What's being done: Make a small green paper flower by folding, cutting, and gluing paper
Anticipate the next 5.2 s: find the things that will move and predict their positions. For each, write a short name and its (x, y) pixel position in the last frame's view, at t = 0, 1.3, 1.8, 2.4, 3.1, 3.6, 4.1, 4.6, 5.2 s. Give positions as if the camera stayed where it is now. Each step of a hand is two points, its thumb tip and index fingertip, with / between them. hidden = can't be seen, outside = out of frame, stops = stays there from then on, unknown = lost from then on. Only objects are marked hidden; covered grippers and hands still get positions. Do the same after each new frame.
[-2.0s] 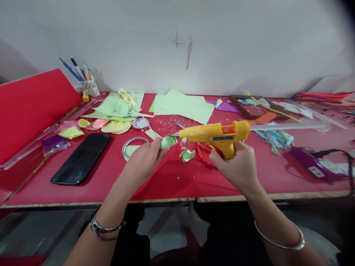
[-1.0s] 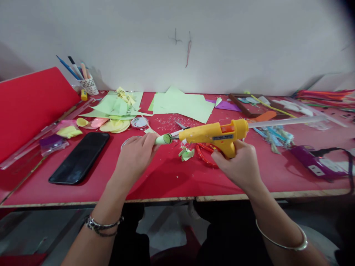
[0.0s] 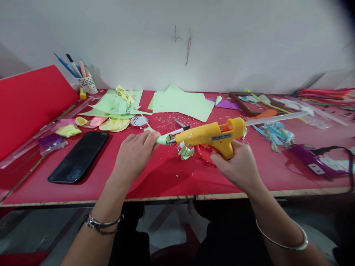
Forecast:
yellow hot glue gun: (218, 134) (218, 132) (237, 119) (253, 125) stops
folded green paper petal piece: (186, 152) (186, 152) (186, 152) (186, 152) (182, 155) (167, 173) (163, 176) (166, 175) (177, 162)
left hand: (156, 142)/(158, 138) (154, 140)/(153, 142) (151, 140)/(151, 141) (153, 141)/(150, 143) (158, 146)/(152, 144) (159, 144)/(152, 143) (161, 145)/(159, 150) (167, 147)/(162, 145) (172, 146)/(172, 152)
right hand: (213, 152)/(219, 157) (214, 150)/(221, 155) (223, 136)/(233, 139) (250, 136)/(253, 142) (190, 159)/(187, 157) (181, 165)/(177, 164) (164, 181)/(161, 177) (171, 172)/(167, 174) (179, 163)/(173, 162)

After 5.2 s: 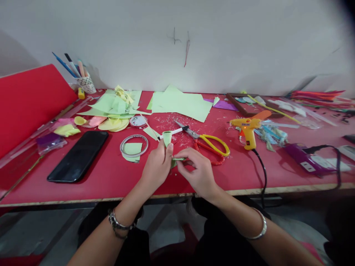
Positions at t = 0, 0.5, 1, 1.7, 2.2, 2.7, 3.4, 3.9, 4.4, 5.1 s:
rolled green paper cone: (167, 138) (165, 137) (164, 136) (170, 139) (178, 143) (184, 153) (185, 155) (184, 152) (181, 155) (180, 157)
folded green paper petal piece: (176, 160) (175, 161) (173, 159) (179, 161) (195, 147) (204, 148) (199, 153) (197, 151) (194, 154) (190, 157)
left hand: (171, 145)/(171, 151) (170, 144)/(170, 151) (169, 143)/(171, 150) (173, 147)/(172, 152) (177, 150)/(177, 155) (180, 156)/(176, 155) (179, 154)/(174, 159) (178, 155)/(174, 155) (186, 161)/(184, 161) (182, 162)/(184, 156)
right hand: (178, 162)/(173, 160) (176, 163)/(175, 159) (176, 166)/(172, 167) (175, 166)/(172, 161) (192, 150)/(189, 148) (204, 149)/(200, 148) (196, 154)/(195, 153) (196, 154)/(195, 149) (199, 157)/(194, 151) (197, 158)/(195, 157)

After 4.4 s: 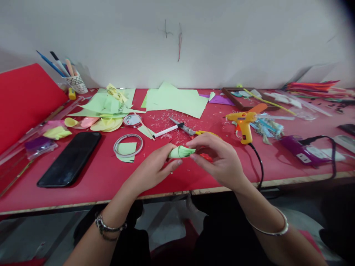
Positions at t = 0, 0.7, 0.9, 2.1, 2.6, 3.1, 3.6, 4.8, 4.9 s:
rolled green paper cone: (176, 153) (175, 155) (175, 154) (167, 157) (166, 160) (166, 159) (168, 158) stops
folded green paper petal piece: (187, 151) (183, 155) (183, 155) (179, 156) (175, 158) stops
left hand: (180, 160)/(179, 159) (177, 160)/(179, 154) (178, 161)/(179, 152) (175, 166)/(178, 146) (165, 163)/(167, 165) (165, 162)/(164, 163) (167, 162)/(165, 164) (169, 163)/(169, 162) (168, 161)/(168, 161)
right hand: (192, 154)/(187, 149) (191, 155)/(188, 155) (192, 155)/(188, 155) (188, 159)/(183, 158) (181, 159)/(176, 158) (180, 159)/(175, 160) (179, 161)/(173, 160) (178, 158)/(177, 160) (179, 158)/(177, 160)

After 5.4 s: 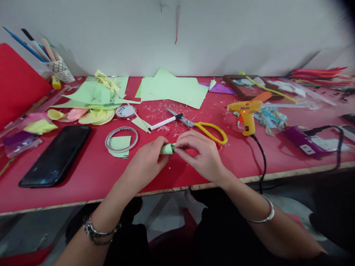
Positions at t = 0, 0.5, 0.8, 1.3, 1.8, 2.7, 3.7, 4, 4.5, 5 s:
rolled green paper cone: (166, 149) (169, 150) (166, 151) (158, 167) (162, 157) (165, 154) (161, 155) (162, 161) (161, 168) (161, 165)
folded green paper petal piece: (173, 148) (175, 148) (174, 148) (168, 161) (168, 154) (170, 149) (170, 150) (169, 157) (165, 167) (166, 162)
left hand: (167, 153)/(167, 151) (165, 152)/(167, 150) (175, 158)/(172, 139) (166, 173)/(164, 175) (162, 159)/(160, 163) (159, 155)/(156, 155) (168, 158)/(168, 159) (178, 171)/(169, 170) (177, 179)/(174, 177) (177, 176)/(173, 174)
right hand: (178, 149)/(176, 150) (178, 147)/(177, 151) (179, 149)/(177, 151) (176, 169)/(169, 170) (173, 160)/(169, 160) (173, 153)/(172, 155) (172, 155)/(170, 145) (172, 169)/(164, 153) (169, 178)/(159, 162) (168, 170)/(161, 158)

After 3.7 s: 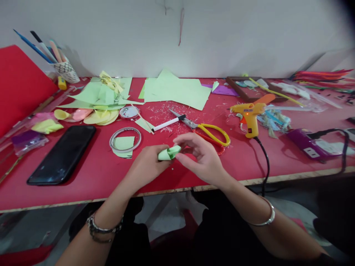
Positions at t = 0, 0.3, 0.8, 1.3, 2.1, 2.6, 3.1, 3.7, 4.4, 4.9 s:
rolled green paper cone: (164, 155) (166, 162) (166, 169) (166, 166) (170, 158) (169, 156) (168, 160) (175, 152) (174, 151) (168, 155)
folded green paper petal piece: (174, 151) (173, 158) (170, 168) (170, 163) (174, 153) (173, 151) (173, 155) (182, 145) (182, 144) (172, 154)
left hand: (171, 159)/(171, 160) (182, 172)/(172, 171) (181, 180)/(178, 178) (181, 177)/(177, 175) (186, 161)/(179, 164) (188, 161)/(180, 161) (186, 167)/(181, 165) (183, 158)/(184, 164) (184, 153)/(183, 148) (176, 157)/(176, 138)
right hand: (176, 156)/(174, 146) (176, 170)/(169, 154) (173, 178)/(164, 163) (173, 170)/(166, 159) (176, 150)/(179, 150) (180, 149)/(179, 140) (177, 157)/(170, 152) (185, 146)/(185, 144) (184, 147)/(185, 141) (172, 161)/(171, 152)

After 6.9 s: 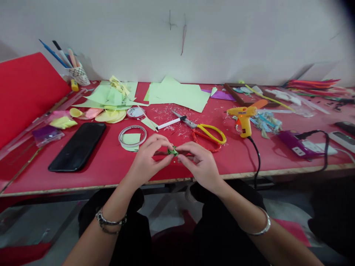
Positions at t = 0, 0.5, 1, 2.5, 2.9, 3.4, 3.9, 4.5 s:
rolled green paper cone: (172, 152) (175, 152) (173, 150) (179, 150) (180, 150) (180, 151) (180, 150) (178, 149)
folded green paper petal piece: (173, 150) (175, 150) (174, 148) (180, 148) (180, 148) (180, 150) (180, 148) (178, 147)
left hand: (173, 155)/(174, 151) (173, 152)/(174, 151) (173, 150)/(172, 150) (178, 152)/(178, 151) (179, 152)/(179, 152) (179, 151)/(178, 151) (178, 150)/(178, 151) (176, 148)/(174, 148)
right hand: (179, 156)/(175, 151) (179, 155)/(175, 150) (179, 153)/(174, 150) (183, 154)/(181, 151) (185, 154)/(181, 153) (185, 153)/(180, 152) (183, 151)/(178, 149) (177, 156)/(177, 143)

